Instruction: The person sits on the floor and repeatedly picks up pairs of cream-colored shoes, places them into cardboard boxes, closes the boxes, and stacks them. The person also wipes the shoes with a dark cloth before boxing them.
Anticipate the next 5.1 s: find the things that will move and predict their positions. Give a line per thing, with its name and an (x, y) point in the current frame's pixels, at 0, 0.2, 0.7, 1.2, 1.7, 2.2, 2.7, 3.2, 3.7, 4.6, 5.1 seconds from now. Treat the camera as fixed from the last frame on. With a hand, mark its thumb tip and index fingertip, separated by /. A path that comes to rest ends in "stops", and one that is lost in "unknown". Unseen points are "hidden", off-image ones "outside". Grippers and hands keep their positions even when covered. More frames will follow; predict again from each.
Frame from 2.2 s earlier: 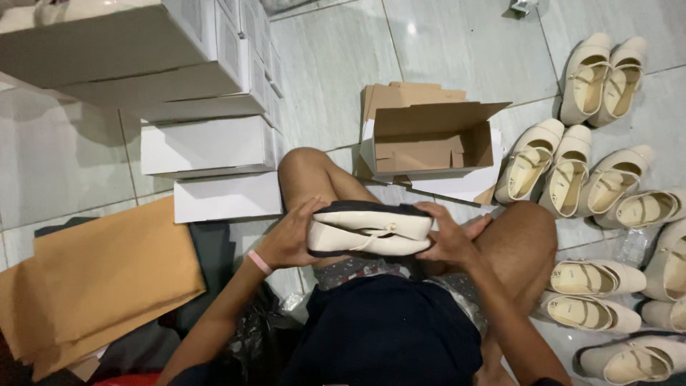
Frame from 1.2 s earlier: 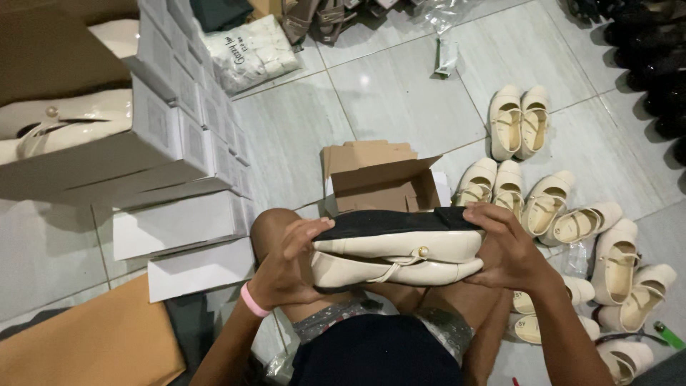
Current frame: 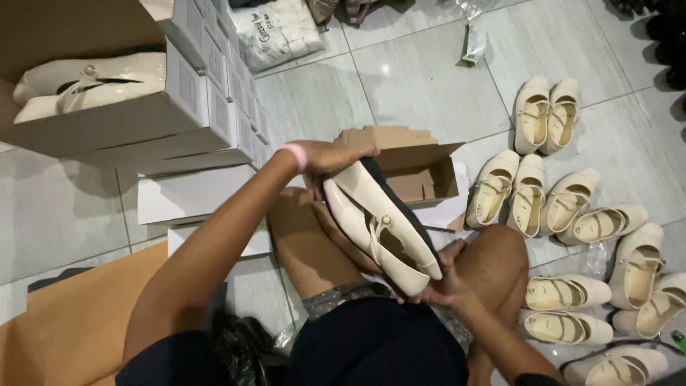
pair of cream shoes: (381, 227) (388, 230) (396, 227) (411, 183) (404, 171) (406, 169) (402, 171) (400, 174) (399, 178) (471, 203) (471, 203)
white cardboard shoe box: (413, 177) (413, 177) (413, 177) (413, 177) (413, 177) (413, 177) (401, 176) (398, 178) (397, 182) (456, 194) (456, 194)
left hand: (376, 151)/(354, 175) (383, 154)/(354, 195) (381, 153)/(358, 198) (359, 217)/(364, 166) (362, 213)/(356, 168) (357, 213)/(358, 172) (357, 211)/(356, 175) (350, 210)/(353, 178) (343, 201)/(347, 185) (423, 282)/(431, 271) (534, 365)/(550, 355)
right hand: (443, 258)/(402, 260) (449, 259)/(400, 267) (455, 254)/(412, 279) (450, 210)/(449, 165) (440, 203)/(436, 158) (446, 203)/(436, 160) (442, 199)/(435, 161) (440, 201)/(436, 165) (439, 204)/(434, 170) outside outside

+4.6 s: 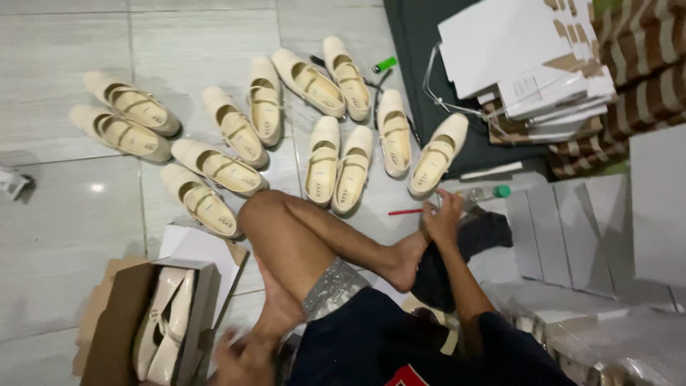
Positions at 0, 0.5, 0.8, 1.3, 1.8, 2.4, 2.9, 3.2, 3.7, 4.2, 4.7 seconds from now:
dark cloth: (463, 255) (419, 239) (401, 244) (412, 239) (404, 255) (421, 267) (425, 254) (457, 235) (448, 224) (452, 217) (451, 208)
small clear bottle with green cap: (480, 195) (480, 195) (480, 195) (480, 195) (480, 195) (480, 195) (480, 195) (480, 195) (488, 164) (493, 167) (516, 165)
left hand: (288, 310)/(278, 301) (375, 252)/(371, 231) (401, 221)/(390, 206) (402, 235)/(400, 228) (394, 258)/(380, 234) (412, 281)/(408, 243) (418, 246)/(412, 233) (439, 269)/(433, 235) (370, 226)/(361, 213) (398, 209)/(394, 196) (367, 209)/(361, 197)
right hand: (427, 202)/(440, 190) (416, 249)/(422, 246) (418, 250)/(420, 242) (423, 250)/(412, 239) (418, 316)/(420, 309) (424, 273)/(424, 262) (440, 258)/(432, 247) (504, 212)/(496, 203) (478, 167)/(502, 169) (521, 173)/(511, 174) (524, 181)/(505, 174)

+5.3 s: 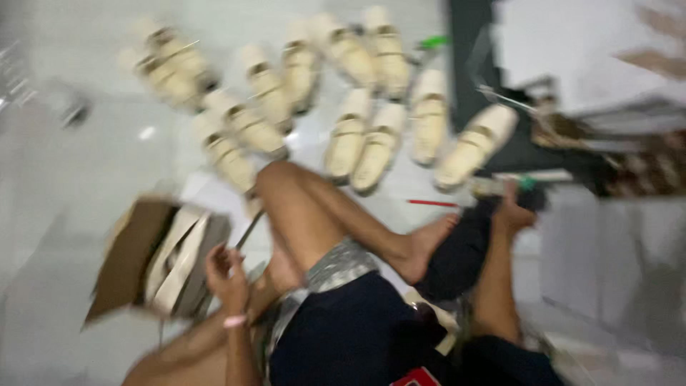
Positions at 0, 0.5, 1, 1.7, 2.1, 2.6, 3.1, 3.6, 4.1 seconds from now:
white cardboard shoe box: (166, 259) (166, 259) (189, 247) (164, 250) (160, 250) (158, 253) (166, 251) (169, 249) (172, 247)
dark cloth: (468, 247) (445, 230) (226, 264) (236, 252) (239, 255) (243, 255) (251, 255) (236, 267) (240, 266)
left hand: (233, 253)/(222, 245) (176, 301)/(103, 319) (139, 282)/(149, 279) (128, 290)/(104, 282) (122, 289)/(97, 283) (118, 290)/(91, 284) (119, 288)/(104, 281) (120, 290)/(115, 278) (123, 290)/(116, 279)
right hand: (511, 185)/(527, 185) (392, 210)/(402, 201) (193, 263)/(191, 253) (176, 272)/(194, 264) (170, 278)/(188, 269) (175, 279)/(189, 271) (194, 278)/(211, 269) (177, 298)/(190, 287) (175, 301)/(189, 291)

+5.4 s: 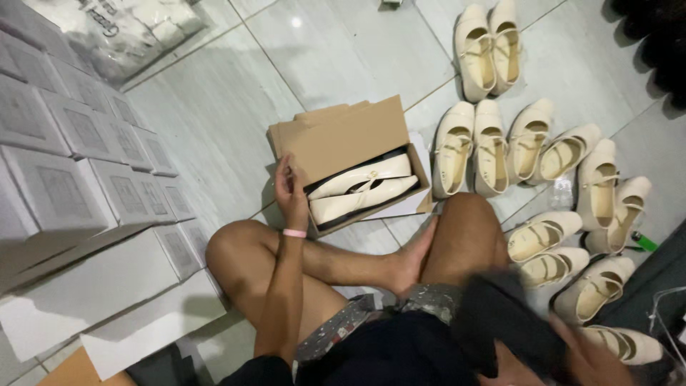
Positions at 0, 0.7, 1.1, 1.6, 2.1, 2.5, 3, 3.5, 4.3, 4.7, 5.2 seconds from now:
white cardboard shoe box: (360, 181) (351, 190) (344, 183) (344, 184) (345, 184) (344, 184) (347, 179) (346, 182) (342, 175) (354, 174) (368, 172)
dark cloth: (506, 327) (478, 276) (467, 250) (465, 236) (464, 243) (465, 247) (463, 239) (466, 237) (482, 274) hidden hidden
left hand: (296, 171)/(289, 155) (293, 203)/(283, 187) (287, 199)/(278, 184) (286, 199)/(274, 183) (286, 197)/(274, 181) (285, 197)/(275, 180) (288, 194)/(278, 178) (287, 196)/(277, 180) (282, 183)/(271, 167) (291, 164)/(286, 139) (307, 190)/(305, 167)
right hand: (529, 309)/(524, 299) (396, 204)/(404, 195) (384, 203)/(391, 199) (378, 187)/(387, 187) (378, 201)/(386, 196) (384, 203)/(391, 198) (381, 205)/(386, 200) (381, 200)/(387, 194) (511, 260)/(500, 253) (517, 339)/(518, 337) (433, 185)/(428, 154)

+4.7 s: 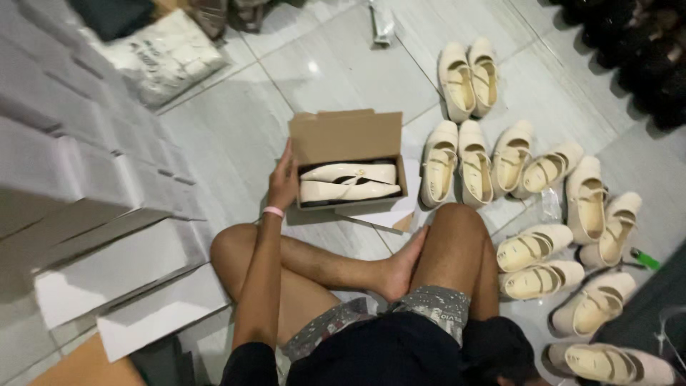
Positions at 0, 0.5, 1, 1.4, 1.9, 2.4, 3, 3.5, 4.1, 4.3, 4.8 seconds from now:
white cardboard shoe box: (348, 175) (359, 173) (356, 168) (355, 169) (352, 169) (355, 177) (366, 180) stops
left hand: (292, 164)/(287, 142) (305, 188)/(304, 169) (315, 200)/(311, 172) (326, 205)/(311, 169) (322, 198)/(308, 169) (322, 202)/(310, 173) (324, 200)/(330, 183) (335, 201)/(345, 192) (345, 205)/(346, 200) (340, 202)/(348, 194) (337, 198)/(339, 185)
right hand: (516, 347)/(518, 347) (419, 182)/(413, 153) (408, 188)/(404, 158) (401, 190)/(403, 157) (378, 170)/(384, 146) (340, 144)/(329, 119) (396, 199)/(362, 186) (396, 199)/(366, 187) (393, 202)/(374, 193) (394, 202)/(374, 193) (391, 209)/(375, 194)

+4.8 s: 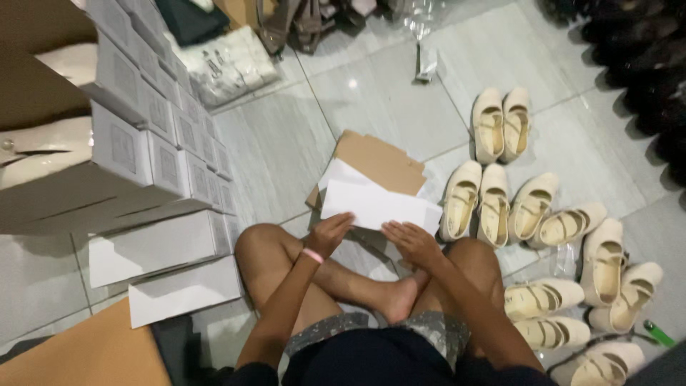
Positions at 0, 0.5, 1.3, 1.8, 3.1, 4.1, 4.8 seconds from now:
white cardboard shoe box: (379, 210) (377, 202) (137, 372) (138, 312) (188, 300) stops
folding white and brown cardboard box blank: (372, 167) (372, 167) (372, 167) (372, 167) (385, 195) (378, 201) (377, 199)
left hand: (350, 224)/(353, 212) (332, 215)/(349, 206) (212, 325)/(184, 334) (168, 312)/(163, 314) (352, 237)/(358, 227) (343, 227)/(361, 219) (364, 224)/(356, 216)
right hand: (400, 241)/(386, 224) (402, 234)/(386, 218) (269, 336)/(254, 282) (354, 213)/(379, 189) (394, 267)/(394, 245) (425, 227)/(419, 215) (417, 216)/(427, 196)

